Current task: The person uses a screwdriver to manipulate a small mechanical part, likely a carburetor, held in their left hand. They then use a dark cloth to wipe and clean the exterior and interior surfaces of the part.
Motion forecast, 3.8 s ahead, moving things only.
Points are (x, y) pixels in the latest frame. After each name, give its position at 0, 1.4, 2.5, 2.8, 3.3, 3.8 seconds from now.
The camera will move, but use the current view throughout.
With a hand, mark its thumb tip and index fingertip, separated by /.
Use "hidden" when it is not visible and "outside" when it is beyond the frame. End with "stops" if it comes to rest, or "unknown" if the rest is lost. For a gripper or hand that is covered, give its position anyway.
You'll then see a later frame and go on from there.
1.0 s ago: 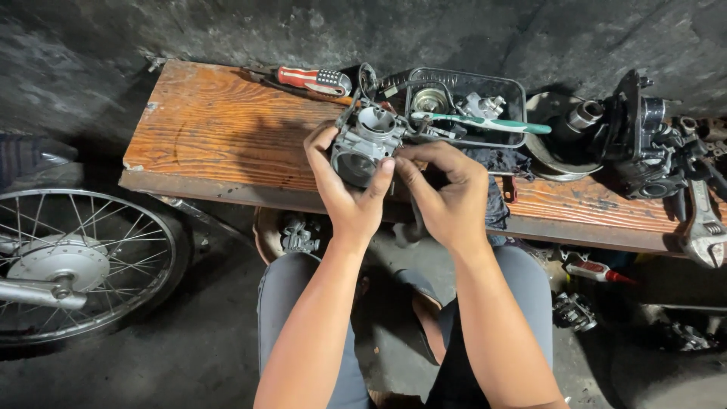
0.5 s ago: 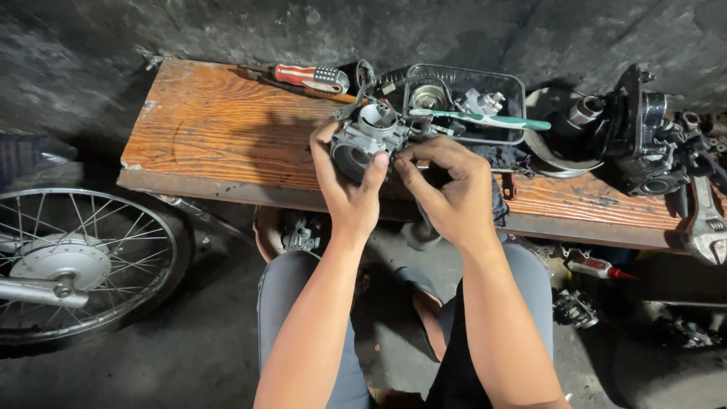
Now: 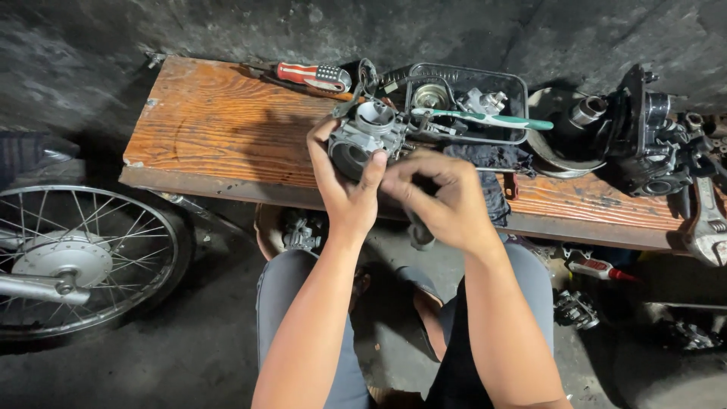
silver metal carburetor: (368, 139) (363, 143) (336, 132) (348, 136) (344, 136) (352, 134)
small dark grey rag: (420, 216) (421, 188) (406, 193) (412, 187) (406, 193) (411, 216)
left hand: (387, 152)/(343, 125) (399, 171)/(340, 123) (338, 145)/(309, 126) (362, 151)/(324, 131) (346, 148)/(318, 126) (328, 136)/(319, 109)
right hand: (388, 183)/(387, 183) (397, 164)/(386, 156) (371, 190)/(373, 186) (377, 172)/(379, 170) (367, 178)/(371, 180) (398, 176)/(398, 174)

